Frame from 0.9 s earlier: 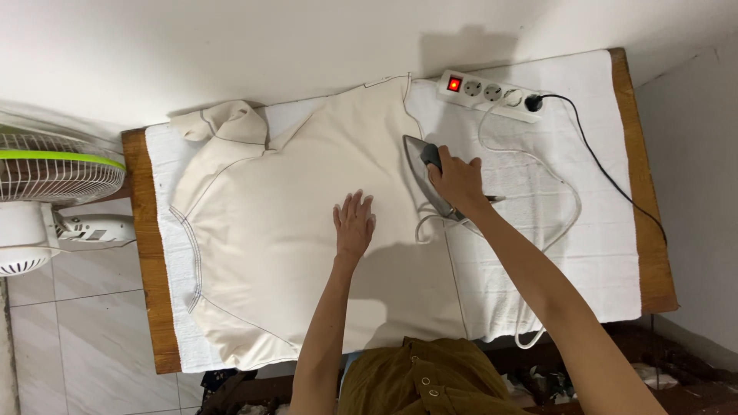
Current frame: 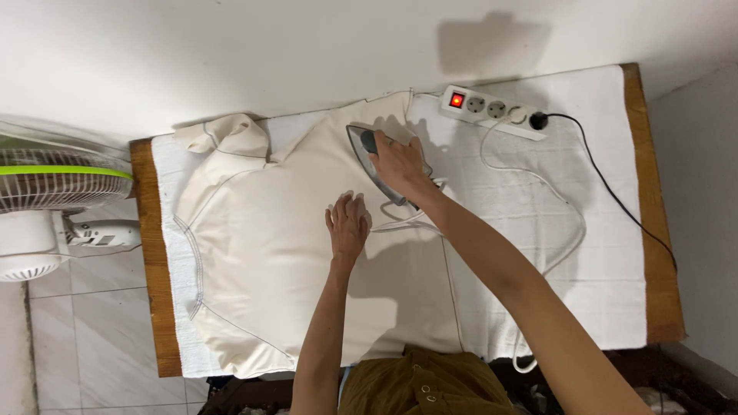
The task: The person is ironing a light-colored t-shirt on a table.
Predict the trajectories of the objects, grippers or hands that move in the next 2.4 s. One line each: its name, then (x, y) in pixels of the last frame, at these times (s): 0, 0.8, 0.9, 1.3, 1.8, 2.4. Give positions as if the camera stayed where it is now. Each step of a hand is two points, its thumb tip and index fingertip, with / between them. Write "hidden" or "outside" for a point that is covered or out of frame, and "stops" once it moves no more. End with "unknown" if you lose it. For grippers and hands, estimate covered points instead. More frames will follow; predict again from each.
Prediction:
grey clothes iron: (384, 164) (362, 173) (365, 172) (379, 184) (398, 197) (438, 185)
left hand: (362, 219)/(359, 195) (342, 229)/(335, 210) (342, 231)/(335, 211) (341, 235)/(334, 215) (349, 239)/(343, 219) (377, 254)/(374, 233)
right hand: (372, 157)/(380, 137) (345, 165)/(350, 150) (348, 160)/(354, 147) (366, 178)/(371, 159) (405, 201)/(404, 181) (444, 204)/(455, 183)

